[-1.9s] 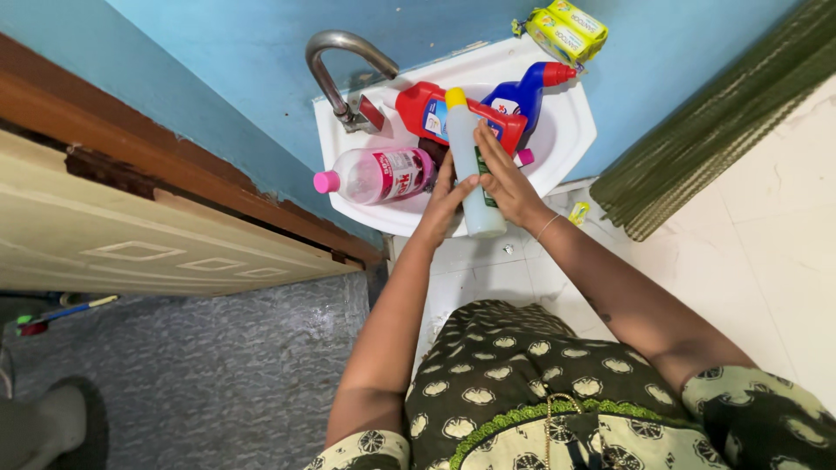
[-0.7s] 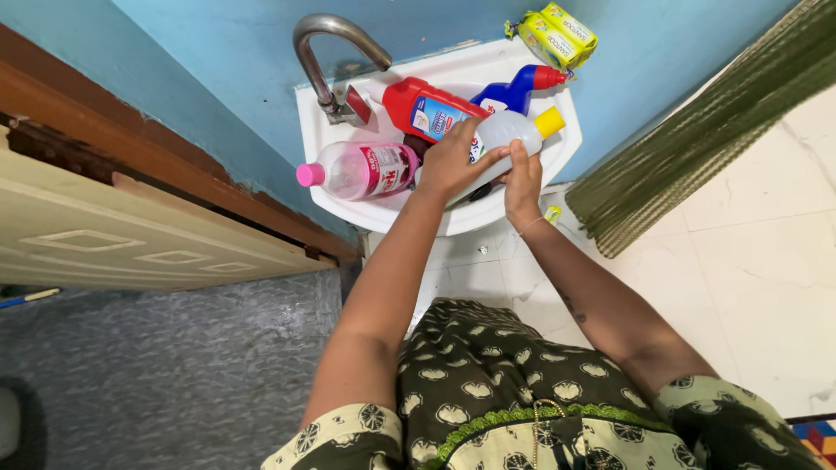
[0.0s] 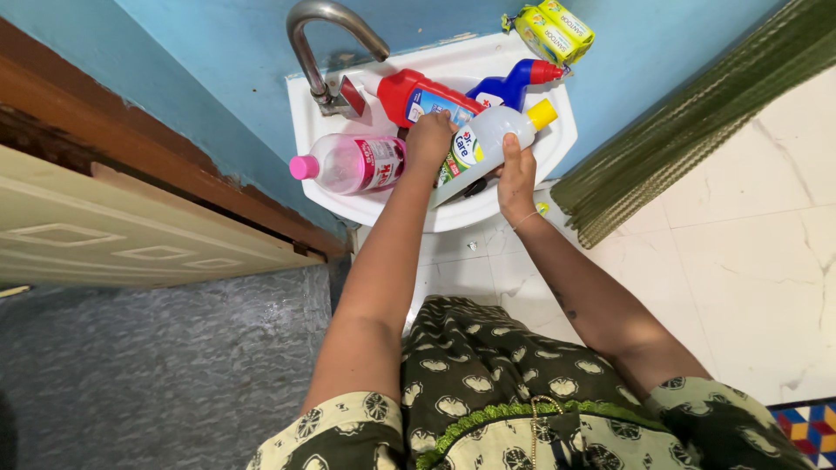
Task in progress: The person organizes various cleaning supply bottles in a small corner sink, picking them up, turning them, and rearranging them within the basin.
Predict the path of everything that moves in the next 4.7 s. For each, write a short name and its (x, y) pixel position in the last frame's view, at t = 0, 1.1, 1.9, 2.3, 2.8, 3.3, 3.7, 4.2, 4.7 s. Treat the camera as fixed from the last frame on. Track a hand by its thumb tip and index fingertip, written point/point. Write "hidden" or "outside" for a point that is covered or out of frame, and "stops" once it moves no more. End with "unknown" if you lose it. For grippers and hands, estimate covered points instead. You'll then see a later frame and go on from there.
translucent Dr. Care bottle with yellow cap: (483, 149) (477, 139) (461, 140) (468, 148) (455, 144) (451, 148) (429, 140) (434, 149) (428, 163)
red cleaner bottle: (431, 104) (450, 106) stops
left hand: (445, 111)/(446, 122) (511, 159)/(524, 101) (525, 113)/(512, 126) (515, 88)/(514, 110) (482, 138)/(481, 100) (457, 165)/(452, 102) (445, 130)/(401, 94) (435, 160)/(417, 130) (432, 178)/(401, 152)
right hand: (514, 136)/(498, 131) (494, 152)/(521, 126) (474, 161)/(498, 138) (469, 160)/(497, 125) (475, 158)/(486, 130) (472, 156)/(474, 133) (461, 159)/(463, 136) (460, 158)/(463, 127) (478, 144)/(471, 140)

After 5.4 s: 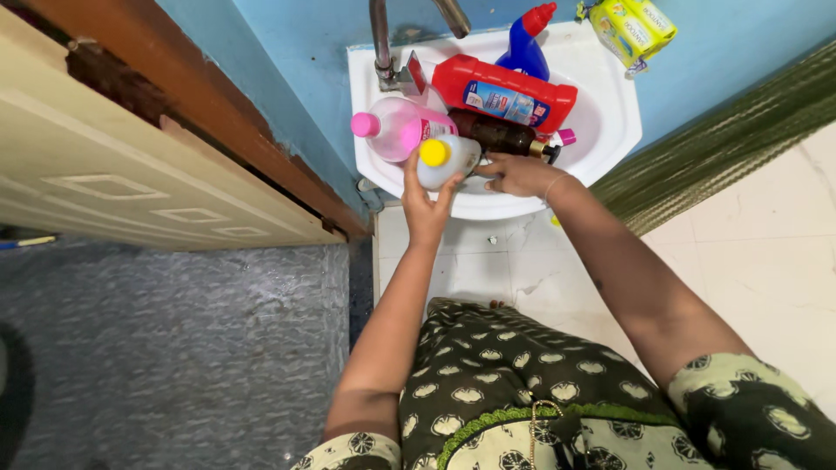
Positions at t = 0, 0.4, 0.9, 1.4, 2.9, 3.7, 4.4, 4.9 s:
translucent Dr. Care bottle with yellow cap: (448, 159) (450, 156) (447, 153) (442, 154) (442, 156) (447, 163) (450, 157) (481, 148)
left hand: (459, 177)/(420, 146) (461, 173)/(425, 141) (458, 169)/(427, 137) (457, 169)/(432, 140) (454, 173)/(426, 141) (461, 178)/(435, 141) (460, 171)/(433, 141) (473, 187)/(448, 138)
right hand: (487, 186)/(473, 172) (476, 190)/(466, 183) (504, 161)/(505, 138) (469, 153)/(469, 125) (461, 137)/(449, 117) (469, 147)/(465, 119) (452, 193)/(470, 132) (464, 170)/(476, 145)

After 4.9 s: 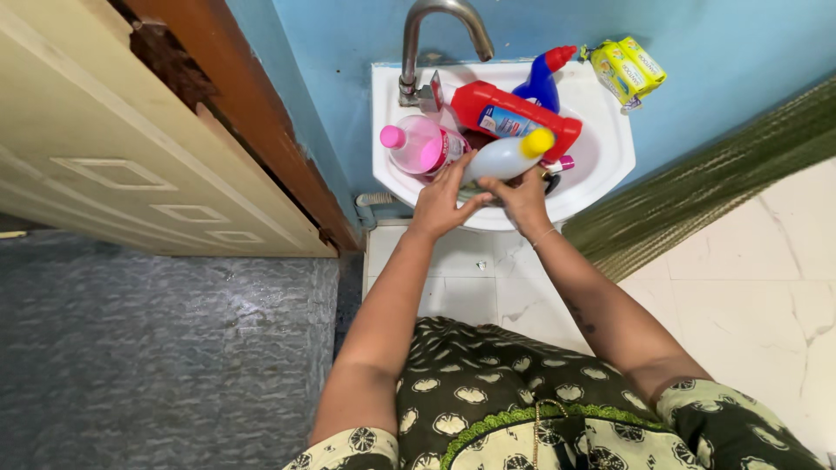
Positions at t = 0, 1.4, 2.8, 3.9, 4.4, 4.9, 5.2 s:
translucent Dr. Care bottle with yellow cap: (500, 162) (530, 155) (533, 137) (554, 137) (539, 138) (542, 148) (546, 165)
left hand: (491, 198)/(470, 150) (531, 190)/(504, 145) (517, 161)/(505, 140) (537, 202)/(517, 143) (524, 197)/(499, 142) (506, 198)/(498, 143) (509, 200)/(516, 147)
right hand: (483, 181)/(494, 160) (500, 114)/(505, 109) (527, 175)/(534, 127) (558, 144)/(608, 81) (538, 153)/(563, 102) (518, 146)/(529, 113) (568, 114)/(574, 127)

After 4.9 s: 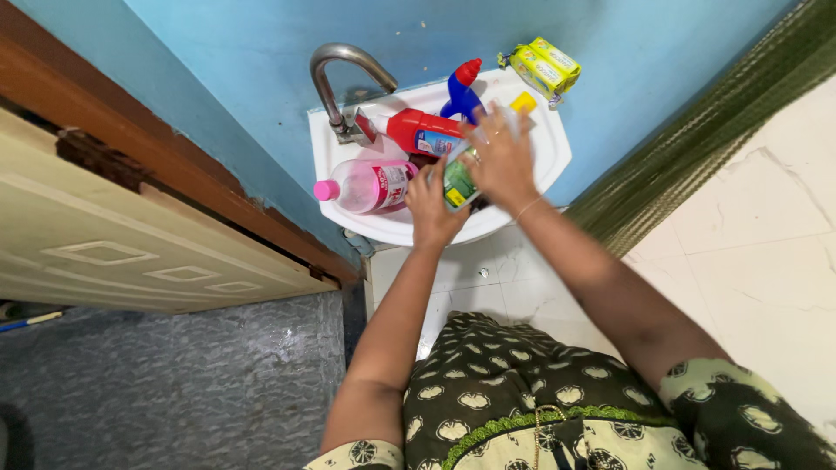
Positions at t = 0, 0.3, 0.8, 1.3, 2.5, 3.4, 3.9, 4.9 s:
translucent Dr. Care bottle with yellow cap: (483, 155) (496, 169) (492, 167) (496, 158) (490, 149) (487, 165) (460, 149) (427, 145)
left hand: (464, 208)/(442, 159) (467, 210)/(458, 160) (464, 205)/(440, 154) (467, 202)/(450, 157) (470, 200)/(448, 154) (482, 209)/(457, 164) (436, 184)/(446, 169) (398, 180)/(424, 175)
right hand: (458, 158)/(462, 125) (507, 117)/(518, 127) (478, 138)/(494, 138) (464, 167)/(465, 142) (475, 147)/(483, 115) (507, 114)/(515, 95) (499, 105)/(491, 88) (440, 176)/(433, 158)

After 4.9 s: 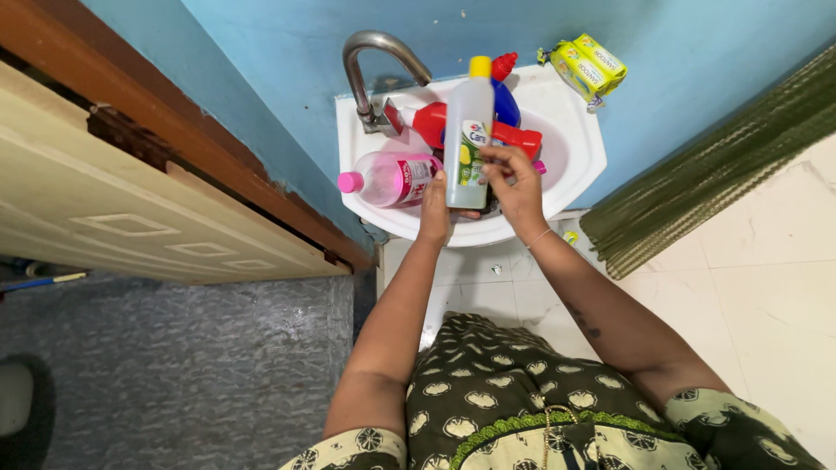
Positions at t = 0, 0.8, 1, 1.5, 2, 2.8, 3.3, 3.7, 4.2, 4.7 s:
translucent Dr. Care bottle with yellow cap: (470, 138) (485, 134) (477, 134) (462, 157) (459, 161) (456, 160) (459, 161) (460, 165) stops
chrome tap lever: (392, 116) (392, 116) (392, 116) (392, 116) (393, 117) (390, 126) (389, 134) stops
left hand: (436, 172)/(462, 168) (445, 176)/(453, 182) (449, 189)/(442, 175) (442, 150)/(447, 136) (401, 108)/(398, 106) (396, 121)/(392, 113) (445, 119)/(427, 91) (456, 132)/(424, 90) (470, 102)/(462, 97) (447, 81)/(450, 106)
right hand: (481, 172)/(475, 153) (485, 162)/(505, 126) (474, 165)/(506, 123) (460, 191)/(481, 143) (459, 192)/(477, 143) (458, 188)/(474, 137) (460, 189)/(474, 134) (459, 189)/(472, 128) (456, 183)/(474, 130) (451, 184)/(469, 133)

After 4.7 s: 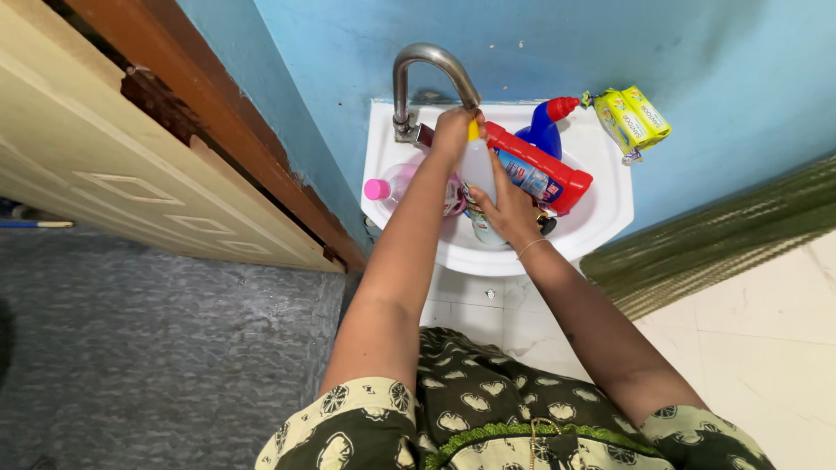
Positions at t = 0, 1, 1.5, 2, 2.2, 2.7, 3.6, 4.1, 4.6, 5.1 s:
left hand: (482, 97)/(480, 120) (476, 137)/(465, 116) (461, 133)/(461, 114) (456, 128)/(458, 109) (468, 135)/(462, 114) (473, 129)/(455, 118) (462, 126)/(460, 108) (462, 132)/(461, 117) (468, 135)/(471, 118) (479, 137)/(474, 116)
right hand: (471, 191)/(495, 147) (473, 188)/(491, 151) (487, 180)/(484, 158) (491, 177)/(491, 152) (487, 178)/(485, 156) (485, 178)/(485, 155) (497, 115)/(491, 100) (484, 106)/(464, 109) (474, 118)/(471, 122) (484, 135)/(487, 112)

